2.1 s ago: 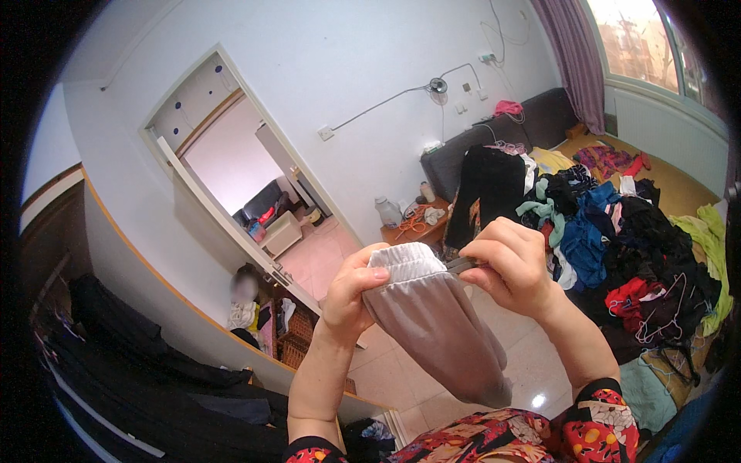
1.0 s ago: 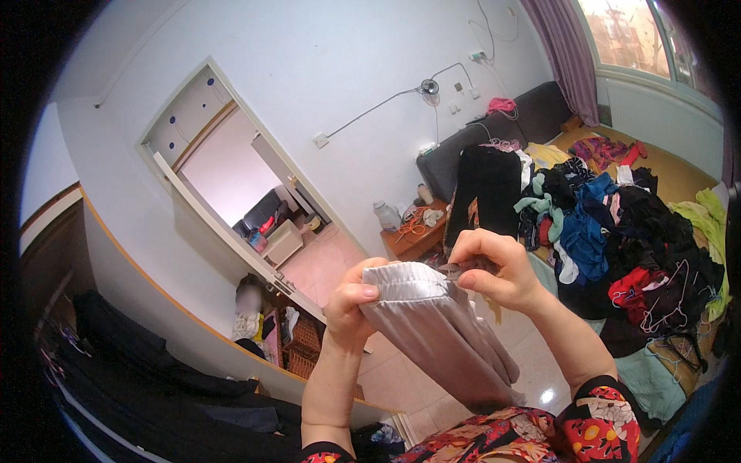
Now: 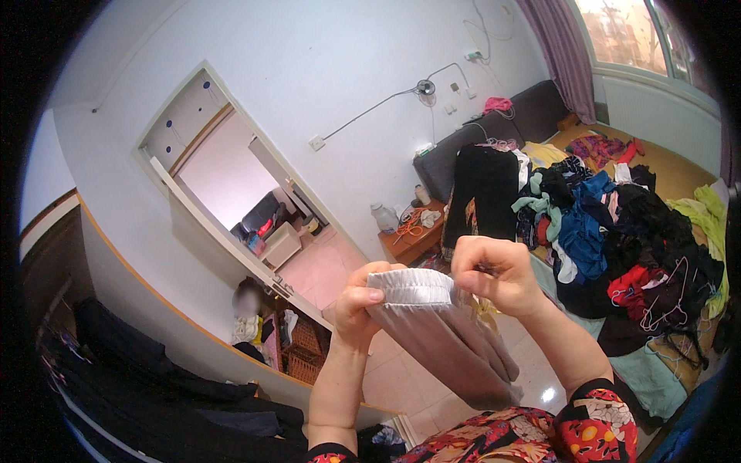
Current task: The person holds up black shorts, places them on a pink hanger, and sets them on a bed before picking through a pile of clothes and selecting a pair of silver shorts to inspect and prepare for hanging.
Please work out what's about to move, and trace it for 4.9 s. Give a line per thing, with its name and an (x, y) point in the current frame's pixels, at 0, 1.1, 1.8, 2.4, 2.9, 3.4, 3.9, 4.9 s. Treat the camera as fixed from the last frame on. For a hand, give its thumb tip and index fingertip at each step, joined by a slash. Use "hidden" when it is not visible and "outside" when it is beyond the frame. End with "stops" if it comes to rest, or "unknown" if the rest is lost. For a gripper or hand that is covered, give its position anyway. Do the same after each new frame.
silver satin shorts: (446, 338) (445, 338) (447, 329) (448, 323) (449, 325) (446, 326) (443, 328) (447, 324)
small thread snips with yellow ribbon: (477, 270) (460, 279) (468, 281) (463, 280) (464, 282) (463, 275) (446, 278) (470, 266)
left hand: (373, 295)/(390, 290) (374, 290)/(386, 289) (382, 278)/(393, 273) (384, 275)/(395, 268) (384, 275)/(396, 267) (386, 274)/(402, 262) (387, 276)/(405, 265) (400, 261)/(416, 260)
right hand: (458, 282)/(466, 280) (453, 292)/(461, 274) (458, 297)/(471, 272) (451, 297)/(471, 270) (451, 295)/(469, 273) (452, 291)/(472, 262) (448, 288)/(465, 268) (456, 280)/(474, 256)

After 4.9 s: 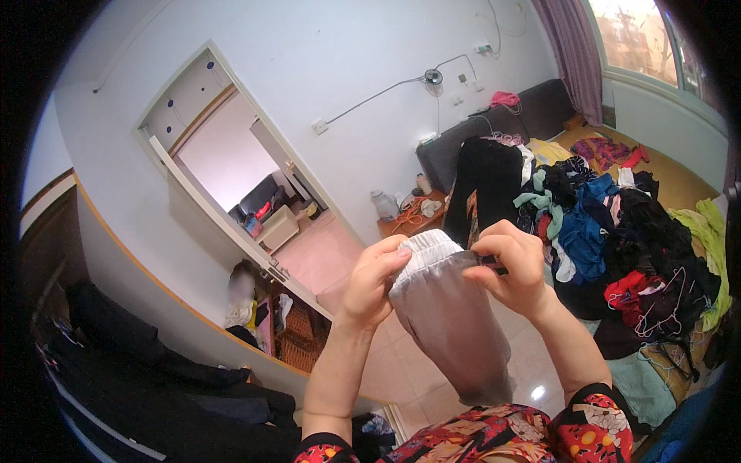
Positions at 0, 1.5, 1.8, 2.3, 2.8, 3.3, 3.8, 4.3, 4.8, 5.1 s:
small thread snips with yellow ribbon: (478, 259) (472, 292) (459, 283) (455, 280) (492, 250) (527, 219) (483, 240) (490, 270) (479, 280) (469, 288)
left hand: (406, 250)/(422, 250) (408, 234)/(425, 236) (414, 233)/(428, 237) (421, 237)/(434, 242) (426, 246)/(441, 250) (418, 254)/(431, 263) (397, 259)/(409, 271) (399, 263)/(409, 275) (391, 264)/(404, 275) (392, 264)/(403, 276)
right hand: (463, 273)/(483, 249) (458, 309)/(464, 289) (454, 292)/(465, 275) (449, 288)/(461, 276) (466, 276)/(460, 265) (511, 226)/(499, 239) (462, 262)/(455, 255) (468, 289)/(473, 285) (478, 289)/(473, 277) (470, 300)/(465, 285)

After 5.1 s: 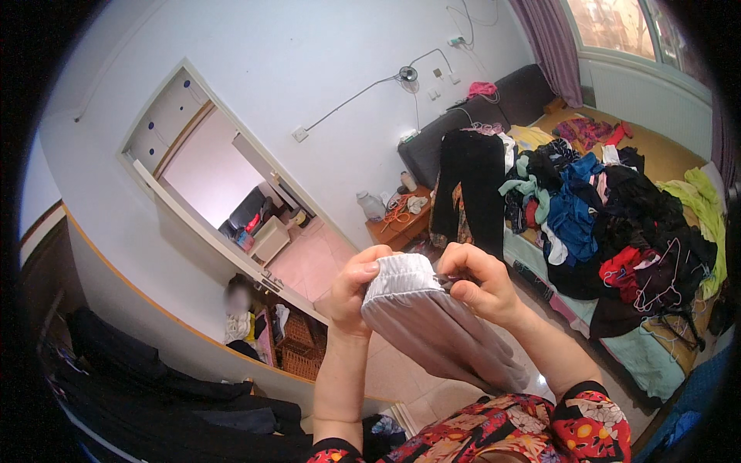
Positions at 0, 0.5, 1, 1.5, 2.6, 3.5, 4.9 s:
silver satin shorts: (440, 326) (446, 324) (439, 322) (441, 318) (447, 290) (415, 282) (415, 288)
small thread snips with yellow ribbon: (449, 280) (461, 272) (447, 265) (443, 270) (493, 163) (530, 147) (451, 166)
left hand: (370, 264)/(382, 275) (383, 262)/(400, 270) (397, 256)/(415, 265) (403, 253)/(425, 258) (360, 268)/(367, 270) (267, 265)/(259, 282) (349, 243)/(344, 256)
right hand: (450, 292)/(446, 278) (464, 283)/(458, 268) (460, 277)/(468, 250) (452, 283)/(460, 255) (475, 188)/(483, 188) (514, 163)/(519, 167) (440, 192)/(443, 194)

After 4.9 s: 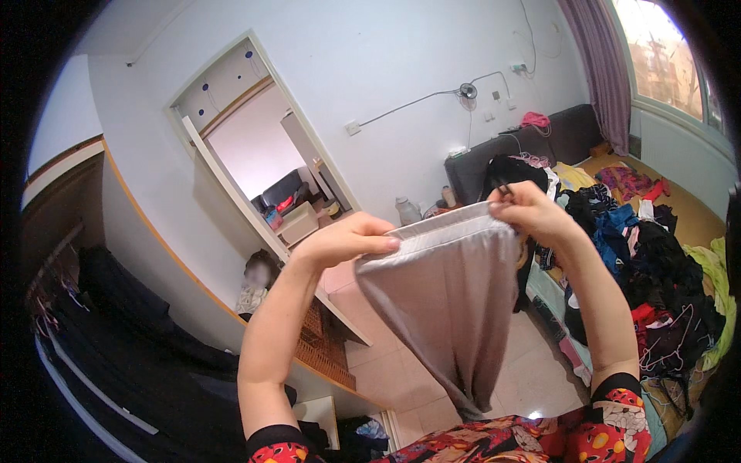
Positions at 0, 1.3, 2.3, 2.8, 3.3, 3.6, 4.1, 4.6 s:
silver satin shorts: (449, 299) (450, 301) (419, 314) (411, 307) (421, 304) (432, 314) (460, 338) (471, 354)
small thread snips with yellow ribbon: (505, 191) (559, 183) (424, 210) (540, 175) (540, 180) (538, 193) (553, 301) (557, 331)
left hand: (397, 243)/(388, 254) (318, 238)/(319, 247) (394, 232)/(394, 242) (290, 258)/(285, 271) (293, 249)/(290, 262) (331, 272)/(330, 271) (368, 274)/(368, 267) (390, 318)/(397, 313)
right hand: (491, 214)/(492, 216) (545, 198)/(549, 202) (420, 224)/(428, 233) (519, 186)/(524, 192) (524, 191)/(533, 198) (527, 203)/(537, 207) (542, 310)/(556, 323) (551, 352)/(545, 343)

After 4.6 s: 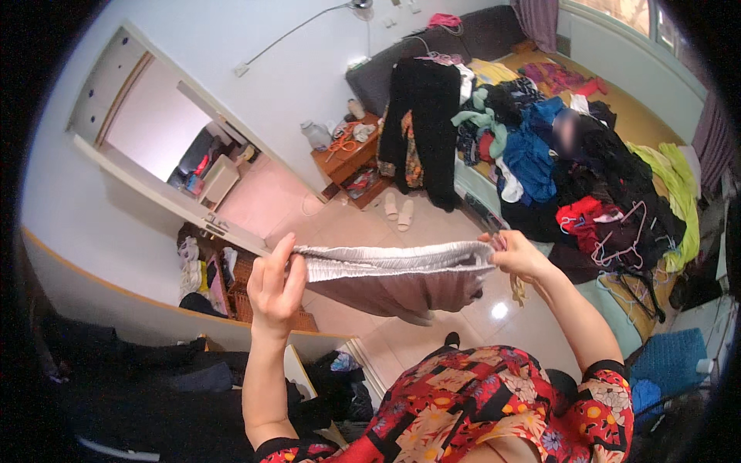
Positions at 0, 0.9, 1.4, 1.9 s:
silver satin shorts: (396, 280) (416, 271) (436, 257) (441, 245)
small thread snips with yellow ribbon: (493, 235) (487, 212) (557, 201) (555, 189)
left hand: (293, 266)/(296, 259) (361, 284)/(361, 276) (335, 265)/(356, 241) (334, 250)/(335, 225)
right hand: (490, 259)/(481, 249) (476, 222)/(471, 218) (545, 201)/(537, 196) (546, 191)/(537, 187)

